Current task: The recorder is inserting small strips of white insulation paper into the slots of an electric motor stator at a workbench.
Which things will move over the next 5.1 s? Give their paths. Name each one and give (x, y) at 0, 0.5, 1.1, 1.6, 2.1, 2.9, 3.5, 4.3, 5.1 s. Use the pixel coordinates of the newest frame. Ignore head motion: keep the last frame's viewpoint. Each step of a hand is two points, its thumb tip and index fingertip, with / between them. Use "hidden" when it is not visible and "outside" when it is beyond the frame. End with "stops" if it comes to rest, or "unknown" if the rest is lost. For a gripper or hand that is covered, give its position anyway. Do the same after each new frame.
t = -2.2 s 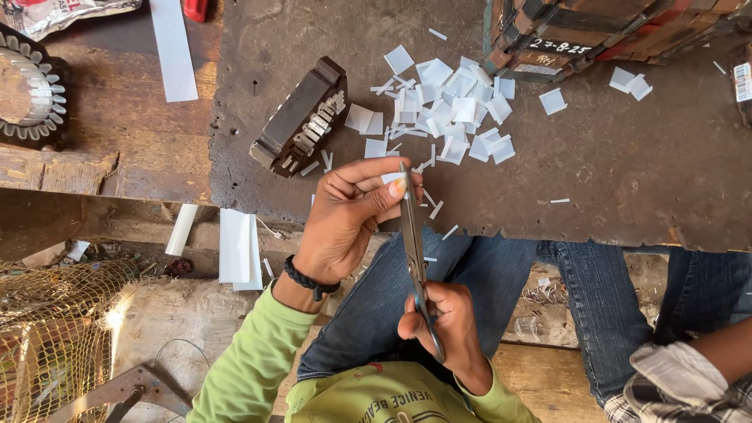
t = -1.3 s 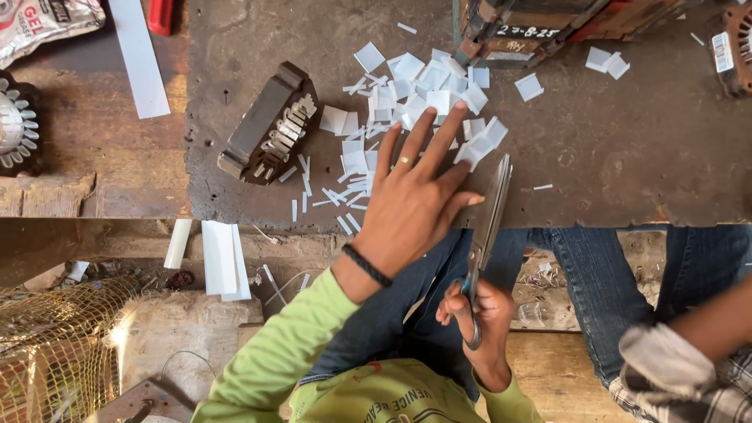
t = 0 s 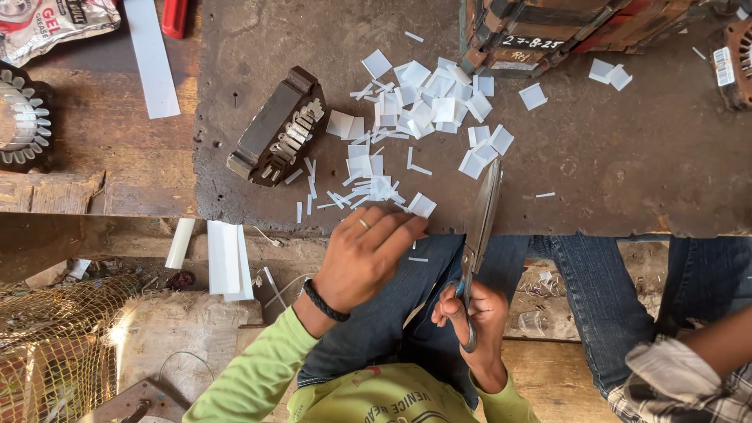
large metal scissors: (474, 254) (463, 251) (402, 263) (408, 258) (412, 257) (398, 262) (406, 255) (456, 249) (407, 266)
small white insulation paper piece: hidden (385, 173) (357, 156) (378, 172) (368, 170) (357, 159) (367, 164) hidden hidden
small white insulation paper piece: (421, 207) (421, 207) (421, 207) (421, 207) (421, 207) (421, 207) (421, 207) (406, 200) (374, 167)
left hand: (403, 247)/(419, 223) (387, 174)/(399, 157) (352, 159)/(360, 140) (378, 174)/(387, 154) (375, 167)/(369, 156) (352, 165)/(358, 138) (367, 170)/(372, 147) (405, 203)/(421, 186) (368, 170)/(375, 141)
right hand: (445, 298)/(444, 305) (436, 300)/(437, 302) (392, 330)/(402, 320) (396, 328)/(402, 313) (394, 307)/(406, 313) (388, 329)/(400, 320) (385, 303)/(397, 308) (432, 295)/(432, 302) (398, 337)/(405, 323)

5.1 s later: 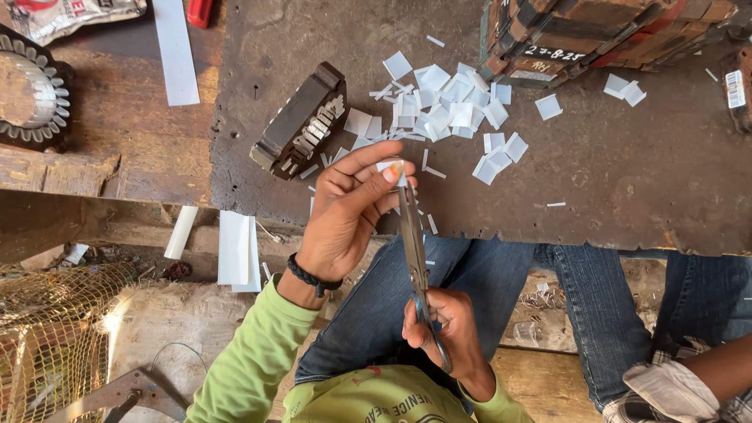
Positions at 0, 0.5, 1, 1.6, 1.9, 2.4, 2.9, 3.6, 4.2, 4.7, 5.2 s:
large metal scissors: (417, 270) (425, 263) (428, 261) (411, 270) (415, 266) (426, 254) (469, 256) (469, 255) (466, 258) (507, 274) (470, 265)
small white insulation paper piece: (392, 170) (404, 182) (384, 169) (377, 168) (392, 181) (384, 162) hidden hidden hidden hidden hidden
small white insulation paper piece: hidden hidden hidden hidden hidden hidden hidden hidden (457, 140) (461, 129) (423, 149)
left hand: (387, 173)/(395, 144) (407, 187)/(417, 165) (379, 167)/(386, 145) (371, 170)/(380, 144) (387, 183)/(397, 160) (393, 172)/(396, 147) (438, 153)/(446, 127) (440, 153)/(461, 134) (456, 133)/(455, 126) (452, 135)/(456, 119) (418, 148)/(432, 131)
right hand: (406, 340)/(412, 327) (398, 314)/(416, 318) (405, 313)/(419, 318) (404, 339)/(409, 327) (400, 339)/(407, 322) (398, 310)/(412, 315) (440, 302)/(442, 310) (439, 301)/(443, 306) (440, 299)/(441, 306) (475, 317)/(470, 317) (445, 313)/(446, 313)

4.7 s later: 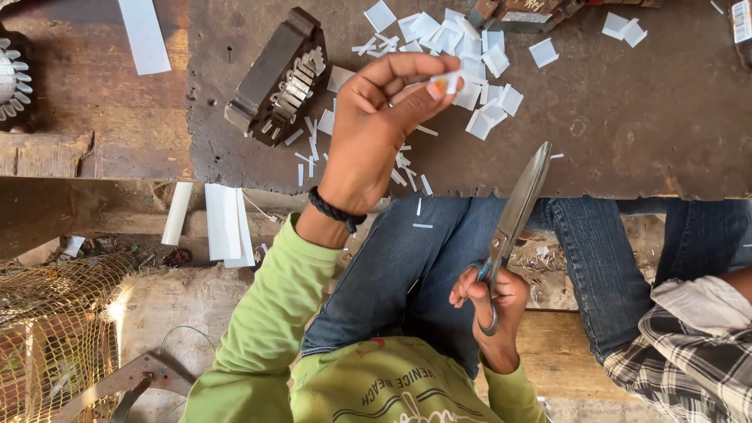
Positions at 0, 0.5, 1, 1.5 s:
large metal scissors: (503, 239) (464, 232) (423, 234) (412, 238)
small white insulation paper piece: (448, 82) (408, 108) (383, 130) (383, 141)
left hand: (438, 89)/(442, 70) (403, 107)/(416, 87) (375, 130)/(389, 108) (375, 144)/(385, 115)
right hand: (472, 284)/(466, 285) (440, 282)/(442, 282) (407, 300)/(413, 289) (399, 304)/(406, 292)

